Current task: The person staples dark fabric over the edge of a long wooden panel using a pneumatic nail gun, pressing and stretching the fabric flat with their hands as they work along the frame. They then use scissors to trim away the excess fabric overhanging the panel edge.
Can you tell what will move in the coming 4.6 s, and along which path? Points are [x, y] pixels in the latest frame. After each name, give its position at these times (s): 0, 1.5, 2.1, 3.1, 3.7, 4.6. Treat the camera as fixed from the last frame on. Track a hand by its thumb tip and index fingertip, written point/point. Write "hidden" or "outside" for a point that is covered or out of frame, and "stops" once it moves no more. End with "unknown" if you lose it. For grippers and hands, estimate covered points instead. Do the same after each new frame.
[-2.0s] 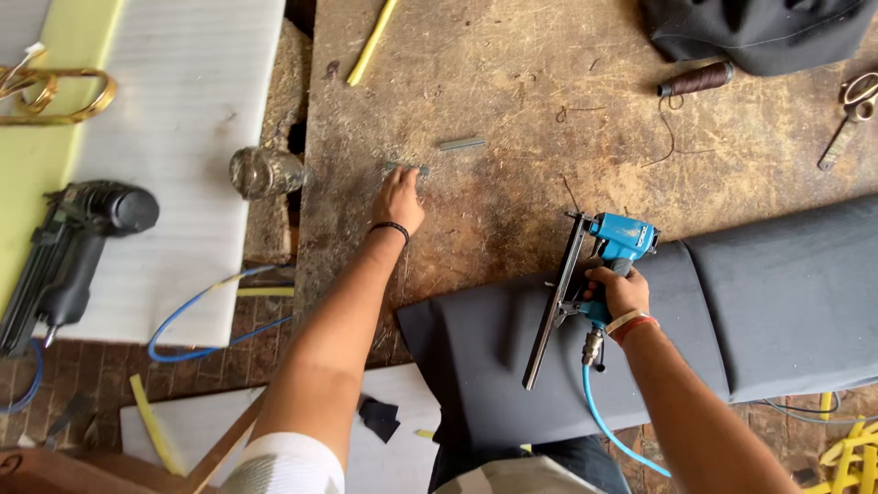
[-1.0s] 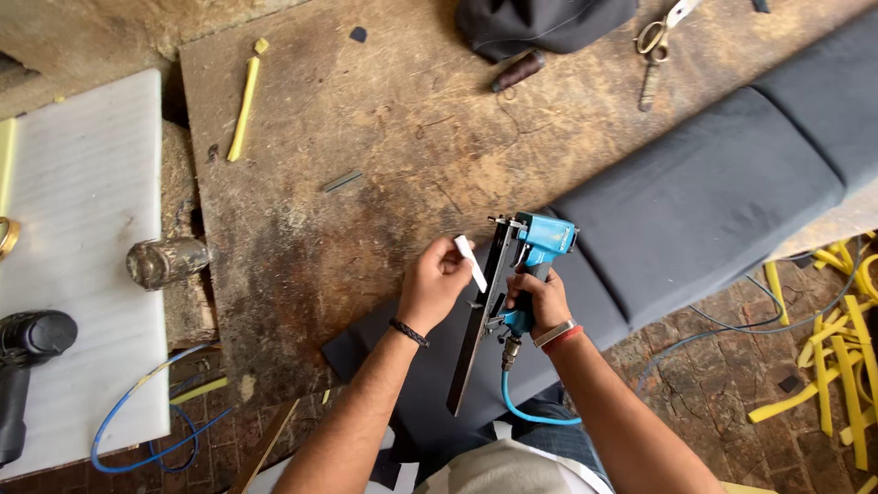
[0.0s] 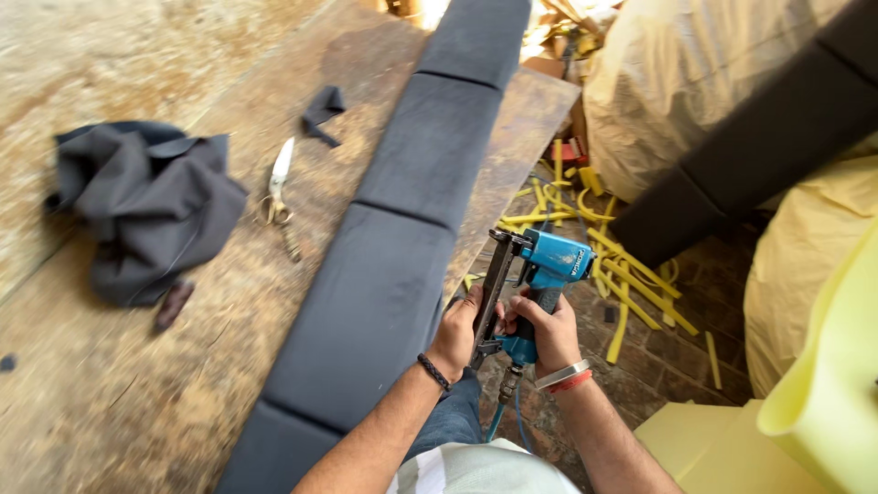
blue pneumatic staple gun: [532, 281] [453, 228] [458, 244] hidden hidden hidden
long wooden panel covered in dark fabric: [398, 226] [379, 232] [393, 226] [389, 221] [392, 227] [384, 219]
left hand: [474, 284]/[503, 318] [411, 346]/[379, 338] [374, 394]/[347, 357] [346, 398]/[321, 354] [385, 372]/[349, 338] [369, 204]/[392, 182]
right hand: [518, 301]/[523, 295] [479, 234]/[454, 224] [488, 253]/[462, 241] [448, 247]/[445, 246] [465, 238]/[460, 240] [408, 203]/[373, 189]

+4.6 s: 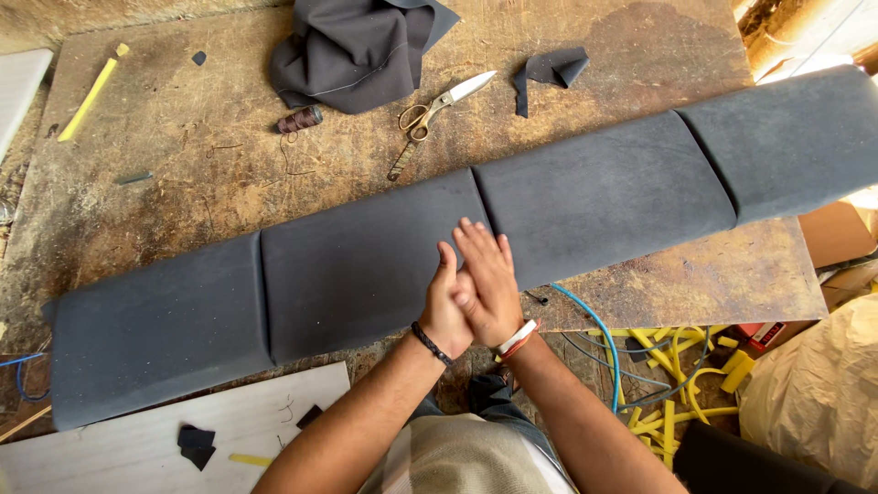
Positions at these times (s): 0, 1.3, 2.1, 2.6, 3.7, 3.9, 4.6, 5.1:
left hand: [441, 245]/[497, 235] [256, 338]/[291, 328] [416, 296]/[416, 271] [436, 291]/[430, 258] [509, 243]/[514, 205] [562, 249]/[565, 202] [617, 254]/[602, 196] [615, 258]/[596, 203]
right hand: [461, 290]/[460, 235] outside [547, 271]/[561, 251] [472, 265]/[496, 237] [586, 257]/[610, 244] [631, 241]/[674, 222] [659, 185]/[678, 166] [662, 184]/[701, 153]

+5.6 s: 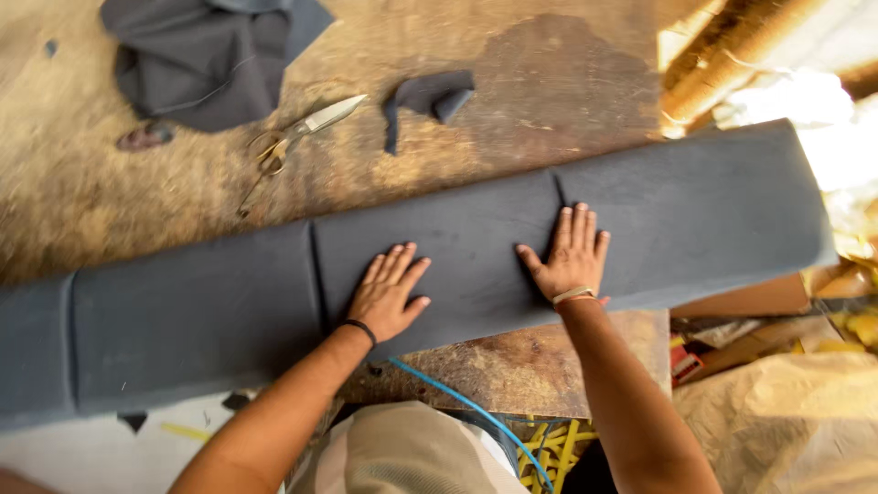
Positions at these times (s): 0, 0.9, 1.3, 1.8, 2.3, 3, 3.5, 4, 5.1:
blue pneumatic staple gun: hidden hidden hidden hidden hidden [277, 375] [317, 324] [328, 317] [313, 356]
long wooden panel covered in dark fabric: [357, 285] [357, 285] [357, 285] [357, 285] [357, 285] [332, 282] [285, 210] [278, 199] [428, 269]
left hand: [425, 300]/[422, 255] [296, 329]/[274, 282] [259, 330]/[244, 286] [232, 338]/[223, 303] [214, 378]/[203, 330] [108, 369]/[133, 313] [85, 254]/[83, 209] [100, 249]/[70, 214] [264, 304]/[340, 267]
right hand: [521, 246]/[572, 207] [300, 298]/[328, 248] [280, 320]/[298, 274] [269, 314]/[290, 267] [260, 316]/[278, 263] [225, 305]/[242, 283] [288, 348]/[314, 315] [337, 331]/[328, 292] [444, 273]/[432, 265]

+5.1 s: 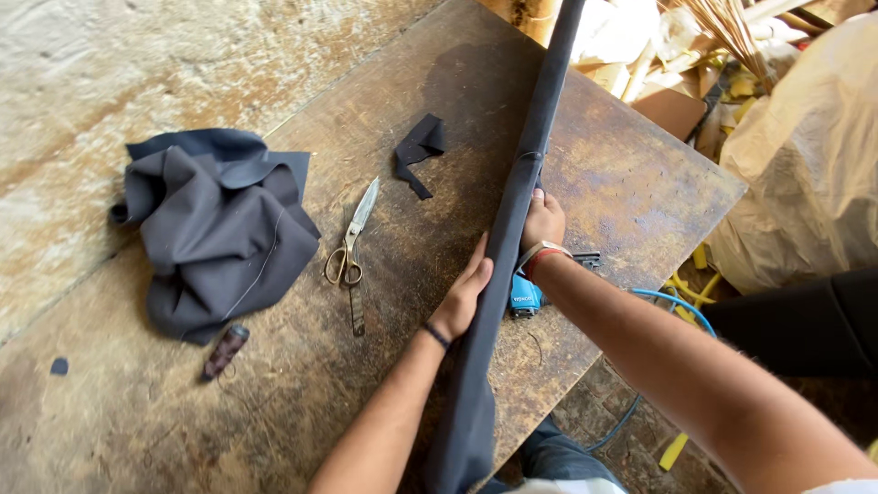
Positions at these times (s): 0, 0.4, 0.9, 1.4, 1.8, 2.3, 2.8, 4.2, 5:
blue pneumatic staple gun: [532, 290] [532, 290] [546, 276] [545, 238] [543, 204] [526, 236] [563, 243] [583, 263] [538, 247]
long wooden panel covered in dark fabric: [508, 233] [513, 232] [485, 240] [481, 217] [476, 209] [480, 213] [477, 237] [470, 253] [470, 232]
left hand: [486, 261]/[485, 232] [553, 203]/[541, 157] [483, 231]/[469, 173] [461, 238]/[447, 175] [463, 239]/[440, 181] [462, 252]/[441, 182] [457, 294]/[431, 244] [455, 277]/[433, 245] [439, 303]/[419, 242]
right hand: [539, 190]/[523, 200] [537, 200]/[525, 204] [504, 274]/[515, 260] [542, 255]/[537, 242] [530, 222]/[527, 210] [518, 259]/[524, 259] [538, 267]/[545, 238] [467, 270]/[464, 281] [532, 267]/[542, 248]

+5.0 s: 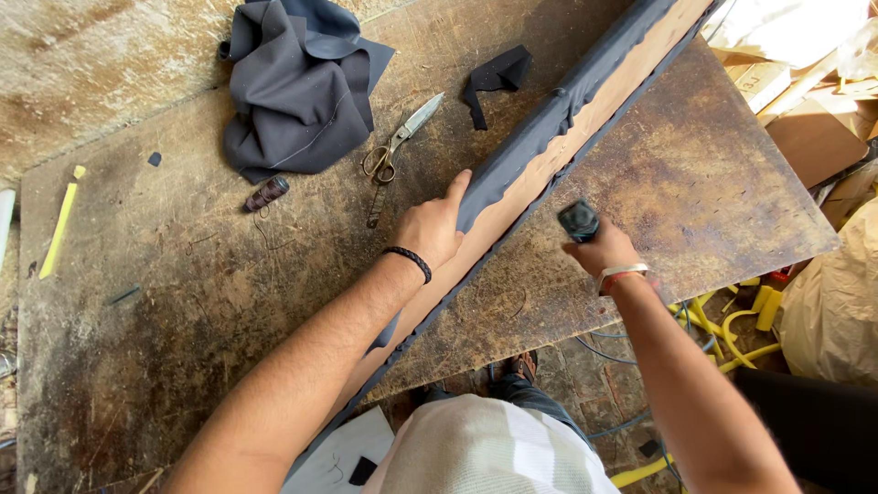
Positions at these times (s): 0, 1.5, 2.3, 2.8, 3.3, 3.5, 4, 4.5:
blue pneumatic staple gun: [582, 225] [576, 278] [576, 278] [576, 278] [516, 256] [475, 289] [441, 313] [406, 359]
long wooden panel covered in dark fabric: [514, 178] [463, 238] [468, 283] [463, 242] [468, 227] [466, 220] [459, 232] [440, 259]
left hand: [455, 234]/[461, 168] [407, 314]/[405, 250] [496, 293]/[508, 241] [412, 285]/[422, 219] [401, 282]/[408, 214] [399, 283]/[405, 214] [392, 283]/[402, 214] [402, 272]/[403, 230]
right hand: [569, 245]/[590, 232] [476, 270]/[464, 279] [475, 279]/[474, 281] [481, 268]/[494, 264] [510, 276]/[526, 265] [481, 295]/[487, 286] [449, 315]/[465, 312] [424, 357]/[444, 356]

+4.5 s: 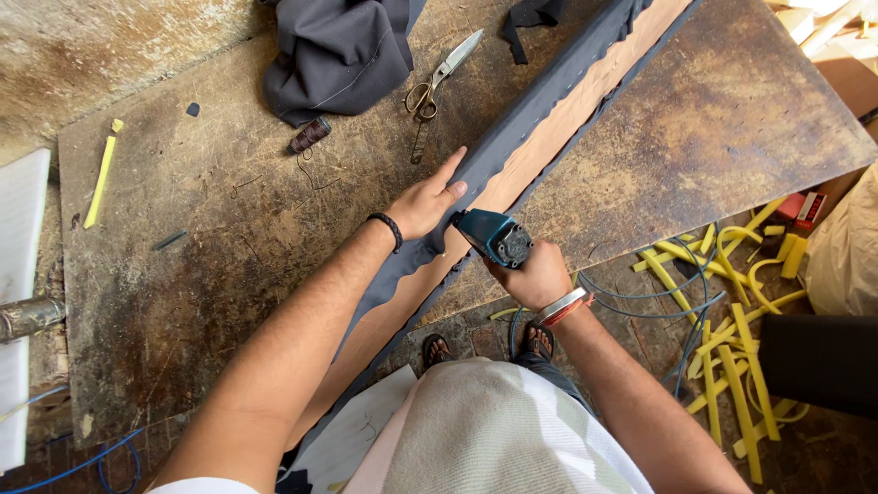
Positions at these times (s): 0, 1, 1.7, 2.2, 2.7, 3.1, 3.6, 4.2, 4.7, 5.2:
blue pneumatic staple gun: [492, 240] [487, 253] [587, 211] [591, 222] [591, 222] [591, 222] [591, 222] [591, 222] [562, 210] [496, 230]
long wooden panel covered in dark fabric: [501, 172] [492, 185] [484, 191] [514, 164] [528, 145] [509, 186] [528, 202] [512, 172] [498, 166] [501, 161]
left hand: [465, 184]/[462, 146] [463, 187]/[459, 151] [402, 284]/[385, 247] [435, 239]/[418, 224] [455, 244]/[447, 194] [408, 288]/[437, 233] [535, 237]/[546, 177] [455, 230]/[459, 162] [435, 226]/[444, 158] [428, 222]/[430, 163]
right hand: [489, 266]/[506, 268] [484, 277]/[506, 279] [551, 227]/[575, 210] [550, 232]/[558, 220] [489, 201]/[482, 213] [532, 201]/[513, 202] [545, 230]/[539, 214] [498, 215]/[504, 216] [555, 237]/[574, 217] [490, 244]/[502, 230]

